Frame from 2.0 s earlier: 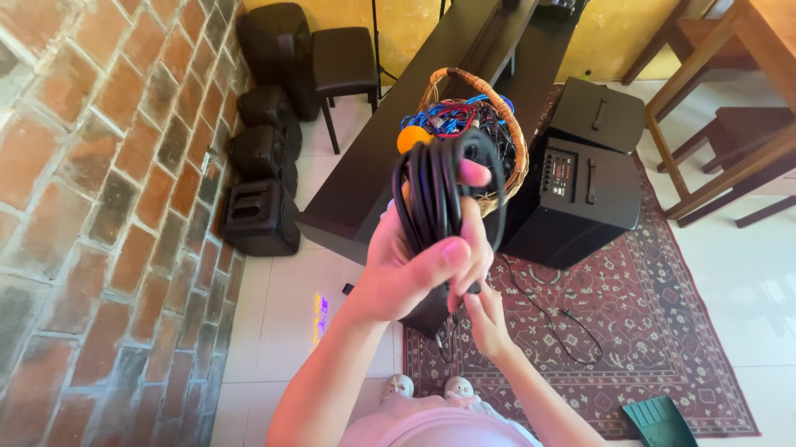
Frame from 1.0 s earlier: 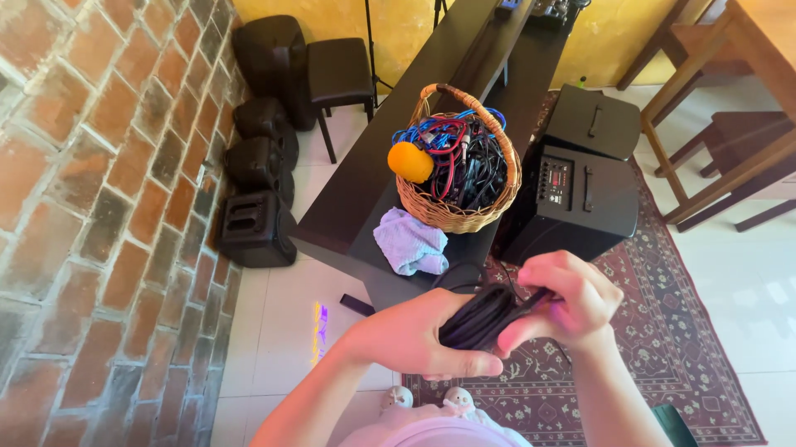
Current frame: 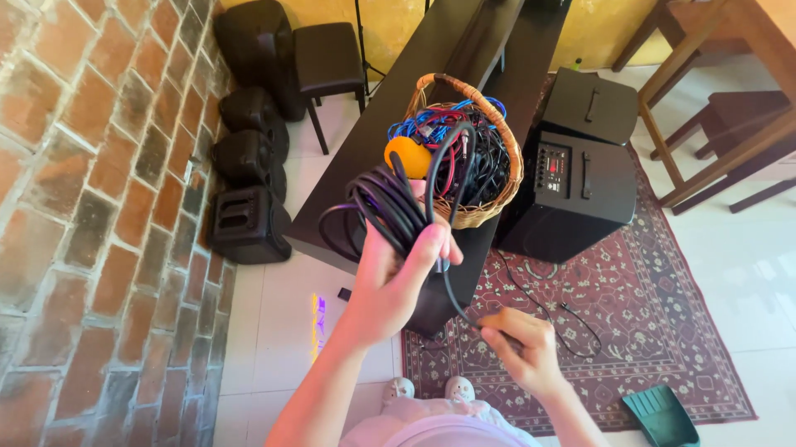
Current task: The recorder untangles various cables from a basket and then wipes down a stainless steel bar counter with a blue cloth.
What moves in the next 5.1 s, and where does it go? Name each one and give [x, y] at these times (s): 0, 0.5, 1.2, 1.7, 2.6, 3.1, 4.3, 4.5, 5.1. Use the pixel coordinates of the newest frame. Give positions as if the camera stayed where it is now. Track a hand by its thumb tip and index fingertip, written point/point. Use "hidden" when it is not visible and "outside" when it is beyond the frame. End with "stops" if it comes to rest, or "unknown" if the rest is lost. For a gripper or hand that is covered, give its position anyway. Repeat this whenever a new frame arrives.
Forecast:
coiled black microphone cable: [396, 209] [438, 255] [388, 236] [480, 310] [445, 307] [388, 246] [448, 287] [370, 230] [336, 227]
left hand: [436, 231]/[430, 191] [405, 231]/[415, 247] [427, 232]/[418, 195] [432, 277]/[468, 312] [442, 364]/[442, 351] [351, 218]/[373, 250] [439, 346]/[435, 332] [340, 257]/[361, 261] [403, 227]/[390, 233]
right hand: [487, 331]/[485, 324] [559, 281]/[544, 292] [532, 351]/[529, 339] [497, 239]/[491, 244] [467, 304]/[448, 282] [438, 315]/[434, 313] [489, 303]/[486, 290] [455, 298]/[455, 308] [450, 322]/[433, 302]

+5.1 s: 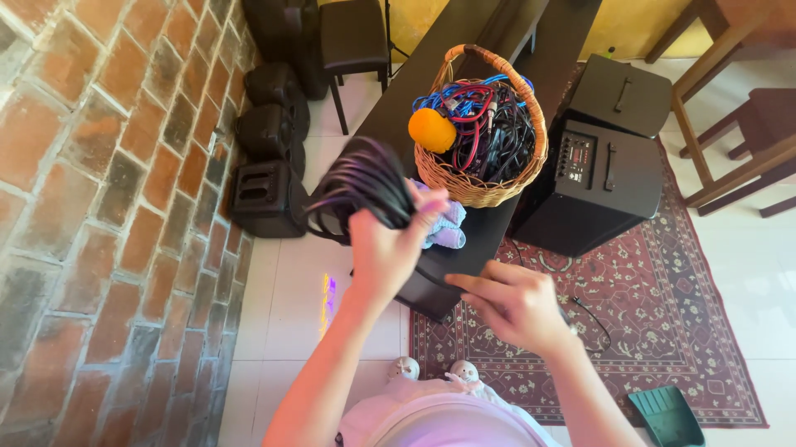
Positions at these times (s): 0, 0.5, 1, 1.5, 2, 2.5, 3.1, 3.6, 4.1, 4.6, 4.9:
coiled black microphone cable: [363, 192] [510, 310] [485, 263] [496, 283] [507, 254] [498, 226] [378, 166] [442, 241] [491, 246] [513, 244] [493, 217]
left hand: [431, 194]/[417, 200] [501, 291]/[503, 334] [422, 229]/[457, 278] [482, 273]/[476, 280] [505, 259]/[502, 232] [493, 248]/[494, 221] [385, 163]/[375, 164] [433, 254]/[439, 210] [481, 242]/[488, 209] [501, 237]/[497, 205] [478, 218]/[468, 193]
right hand: [469, 295]/[454, 274] [536, 268]/[560, 220] [524, 230]/[525, 244] [508, 230]/[496, 208] [533, 185]/[487, 210] [554, 252]/[566, 240] [592, 315]/[606, 281] [637, 198]/[623, 191] [505, 234]/[496, 227] [532, 180]/[520, 178] [631, 177]/[578, 187]

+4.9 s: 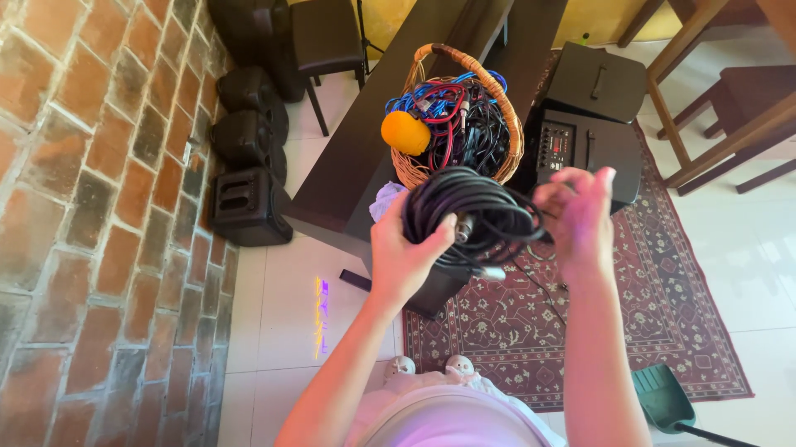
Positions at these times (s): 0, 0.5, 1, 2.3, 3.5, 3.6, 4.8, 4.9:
coiled black microphone cable: [470, 220] [474, 217] [428, 202] [493, 226] [465, 120] [465, 120] [448, 111] [448, 111]
left hand: [454, 222]/[443, 196] [471, 241]/[445, 216] [416, 196]/[391, 169] [467, 206]/[465, 214] [438, 135]/[434, 100] [441, 134]/[435, 98] [544, 164]/[559, 156] [571, 175]/[583, 168]
right hand: [605, 170]/[554, 183] [483, 238]/[474, 252] [465, 308]/[482, 311] [507, 221]/[503, 200] [458, 137]/[496, 133] [459, 135]/[505, 120] [648, 252]/[654, 246] [669, 255]/[671, 249]

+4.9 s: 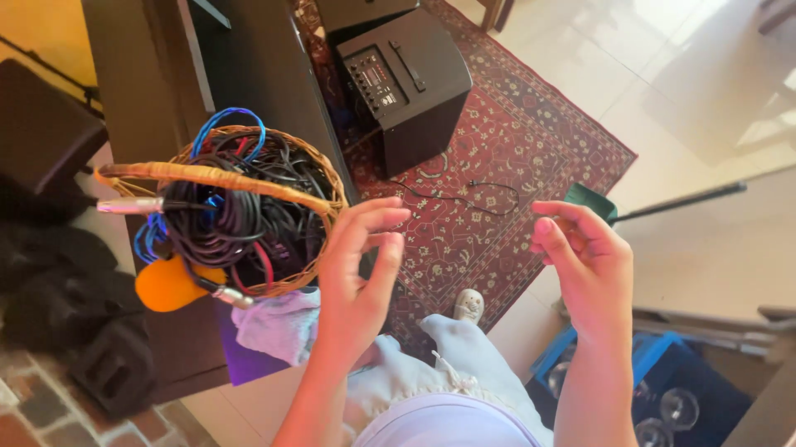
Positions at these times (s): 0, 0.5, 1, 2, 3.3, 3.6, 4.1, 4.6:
coiled black microphone cable: [218, 214] [218, 214] [218, 214] [218, 214] outside outside outside outside
wicker basket of cables: [243, 209] [243, 209] [243, 209] [229, 225] outside outside outside outside
left hand: [396, 237]/[402, 217] [458, 236]/[456, 218] [324, 319]/[317, 307] [140, 157]/[151, 177] outside outside outside outside
right hand: [542, 224]/[538, 208] [488, 206]/[475, 193] [349, 271]/[328, 242] [234, 191]/[238, 167] outside outside outside outside

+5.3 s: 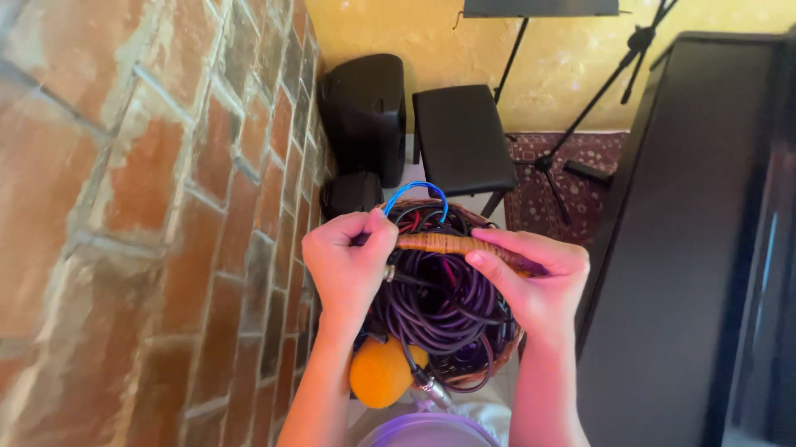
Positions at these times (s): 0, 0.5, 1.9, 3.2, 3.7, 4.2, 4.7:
coiled black microphone cable: [438, 302] [475, 116] [362, 23] [346, 11] [346, 11] [346, 11] hidden
wicker basket of cables: [435, 296] [444, 160] [372, 78] [351, 64] [345, 52] stops
left hand: [380, 215]/[378, 226] [400, 87]/[401, 101] [330, 14]/[330, 24] outside outside [377, 44]/[358, 49] [376, 259]/[342, 271]
right hand: [470, 256]/[484, 231] [483, 90]/[483, 67] [368, 12]/[369, 8] outside outside [400, 48]/[350, 37] [378, 232]/[303, 258]

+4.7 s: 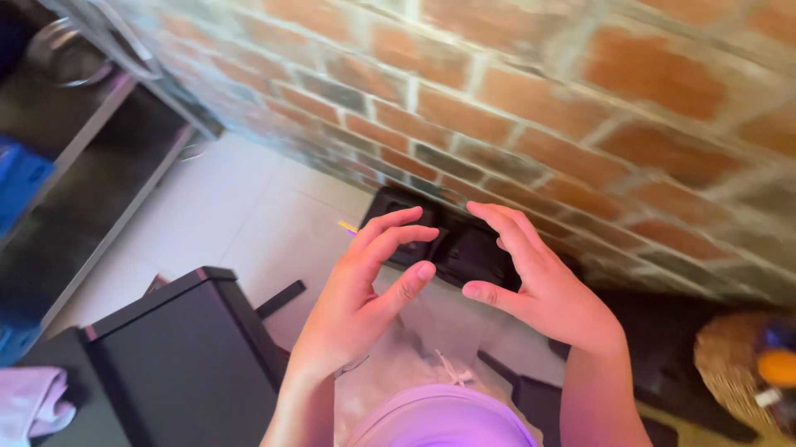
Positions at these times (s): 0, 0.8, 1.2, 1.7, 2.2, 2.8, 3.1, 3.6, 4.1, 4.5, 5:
light blue cloth: [31, 402] [31, 402] [31, 402] [31, 402] [31, 402] [31, 402] [31, 402] [23, 412] outside outside outside
left hand: [428, 271]/[433, 234] [126, 243]/[124, 226] [53, 271]/[51, 261] outside outside outside outside [8, 395]/outside outside outside outside
right hand: [465, 291]/[469, 205] [208, 226]/[150, 186] [139, 255]/[69, 247] [8, 289]/outside outside outside outside outside outside outside outside

